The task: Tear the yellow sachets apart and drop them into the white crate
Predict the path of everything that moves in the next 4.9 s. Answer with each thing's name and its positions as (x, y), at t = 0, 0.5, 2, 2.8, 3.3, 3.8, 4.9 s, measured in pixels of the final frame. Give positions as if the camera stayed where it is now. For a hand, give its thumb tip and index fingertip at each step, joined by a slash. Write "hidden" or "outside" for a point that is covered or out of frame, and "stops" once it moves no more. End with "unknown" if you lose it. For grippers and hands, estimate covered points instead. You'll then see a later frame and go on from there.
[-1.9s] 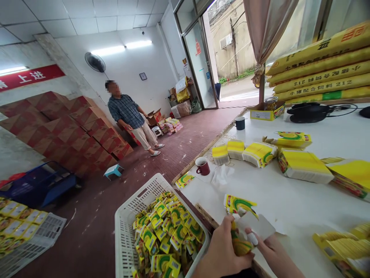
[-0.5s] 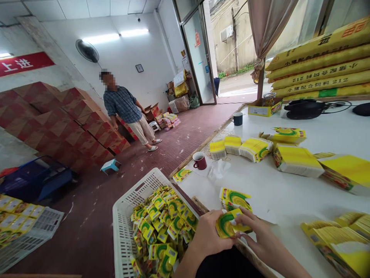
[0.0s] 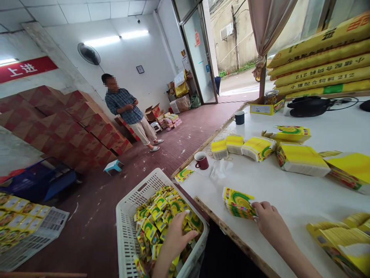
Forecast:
yellow and green packet: (239, 200) (240, 200) (216, 213) (234, 218) (243, 231) (239, 223) hidden
left hand: (195, 233)/(190, 212) (240, 233)/(233, 207) (202, 202)/(215, 206) (241, 241)/(230, 207) (251, 248)/(244, 218) unknown
right hand: (259, 214)/(252, 207) (258, 212)/(254, 209) (223, 231)/(223, 223) (242, 226)/(235, 222) (243, 216)/(234, 209) (249, 227)/(237, 208) (255, 212)/(245, 207)

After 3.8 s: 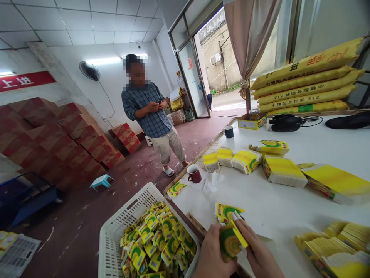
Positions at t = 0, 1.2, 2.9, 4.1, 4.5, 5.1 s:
yellow and green packet: (229, 213) (229, 216) (212, 219) (219, 229) (231, 252) (223, 241)
right hand: (241, 244)/(229, 223) (248, 228)/(238, 222) (219, 237)/(222, 232) (229, 237)/(223, 239) (230, 232)/(225, 222) (235, 239)/(223, 226)

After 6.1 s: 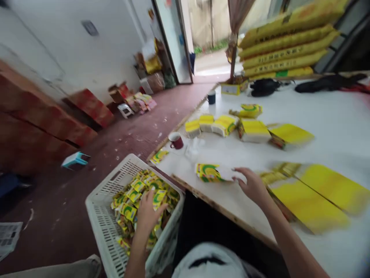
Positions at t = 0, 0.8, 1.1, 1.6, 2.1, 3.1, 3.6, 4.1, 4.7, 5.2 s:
yellow and green packet: (209, 171) (208, 170) (205, 171) (184, 184) (189, 184) (200, 183) (204, 187) (204, 190) (199, 190) (184, 193)
left hand: (165, 202)/(157, 191) (196, 193)/(193, 185) (191, 185)/(192, 178) (177, 177)/(187, 178) unknown
right hand: (234, 177)/(230, 172) (218, 178)/(217, 175) (215, 183)/(216, 179) (193, 198)/(197, 197) (194, 197)/(198, 190) (212, 186)/(204, 186) (213, 184)/(212, 173) (206, 196)/(201, 181) (213, 194)/(204, 188) (208, 188)/(207, 173)

